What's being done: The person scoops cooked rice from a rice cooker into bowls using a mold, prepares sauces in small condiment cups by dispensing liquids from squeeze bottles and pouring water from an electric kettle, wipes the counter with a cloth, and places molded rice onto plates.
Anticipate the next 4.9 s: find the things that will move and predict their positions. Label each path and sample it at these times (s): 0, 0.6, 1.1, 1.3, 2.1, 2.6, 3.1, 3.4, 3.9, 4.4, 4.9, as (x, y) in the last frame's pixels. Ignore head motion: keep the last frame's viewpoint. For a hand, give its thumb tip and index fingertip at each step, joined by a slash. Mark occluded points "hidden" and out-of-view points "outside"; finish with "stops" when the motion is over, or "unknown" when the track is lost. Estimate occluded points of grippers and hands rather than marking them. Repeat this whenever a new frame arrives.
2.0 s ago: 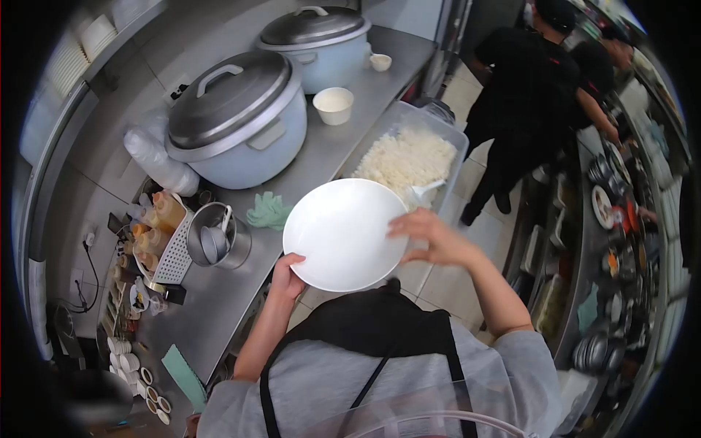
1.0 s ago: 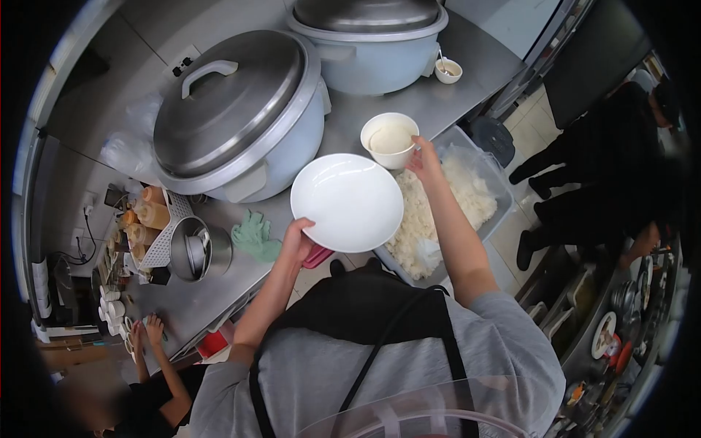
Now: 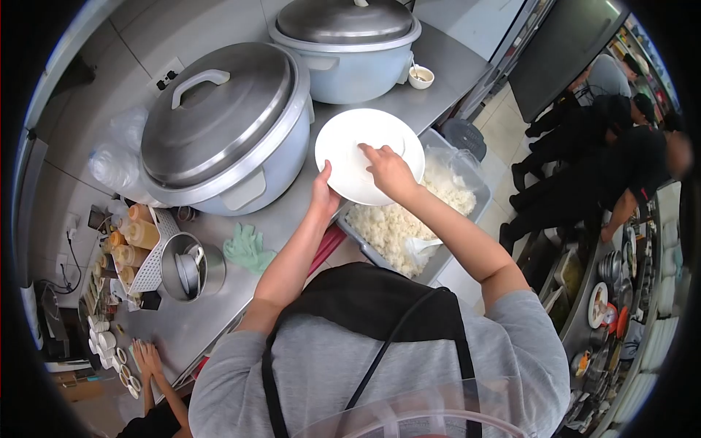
white round plate: (367, 157) (358, 161) (356, 138) stops
white paper bowl: (379, 147) (409, 109) (412, 155) (385, 168) (203, 398) (103, 393) hidden hidden hidden hidden hidden
molded rice portion: (378, 155) (363, 161) (360, 139) stops
crumpled green cloth: (249, 249) (249, 249) (249, 249) (249, 249) (249, 249) (248, 255) (250, 229) (252, 228) (253, 231) (255, 224) (269, 263)
left hand: (326, 159)/(341, 156) (323, 168)/(335, 166) (316, 160)/(319, 159) (313, 183)/(313, 181) (213, 414)/(210, 398) (122, 405)/(104, 401) unknown
right hand: (372, 167)/(367, 157) (428, 110)/(430, 108) (445, 163)/(439, 161) (415, 171)/(402, 166) (235, 352)/(234, 351) (220, 276)/(219, 270) (232, 262)/(225, 251) (232, 262)/(226, 252) (228, 264)/(223, 254) (230, 259)/(225, 245) (261, 289)/(250, 284)

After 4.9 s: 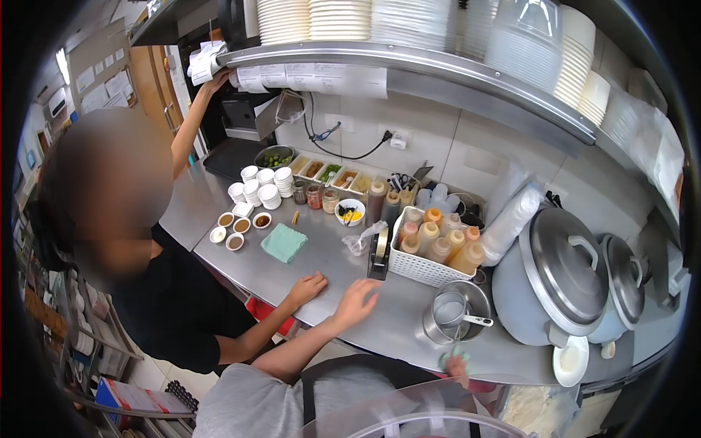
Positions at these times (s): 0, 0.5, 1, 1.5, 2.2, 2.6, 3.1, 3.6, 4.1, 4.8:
crumpled green cloth: (455, 359) (493, 336) hidden hidden hidden hidden hidden hidden hidden hidden
left hand: (376, 295)/(379, 284) (346, 311)/(346, 303) stops
right hand: (449, 371)/(447, 360) (474, 342)/(483, 329) (475, 327)/(486, 315) stops

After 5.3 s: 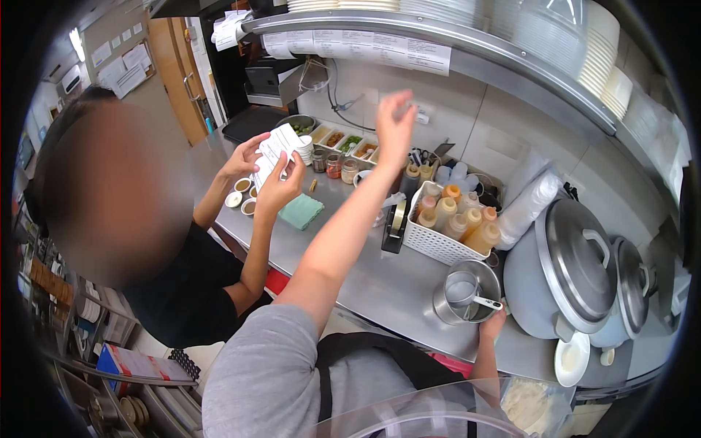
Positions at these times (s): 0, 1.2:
left hand: (412, 111)/(408, 99) (372, 279)/(373, 275)

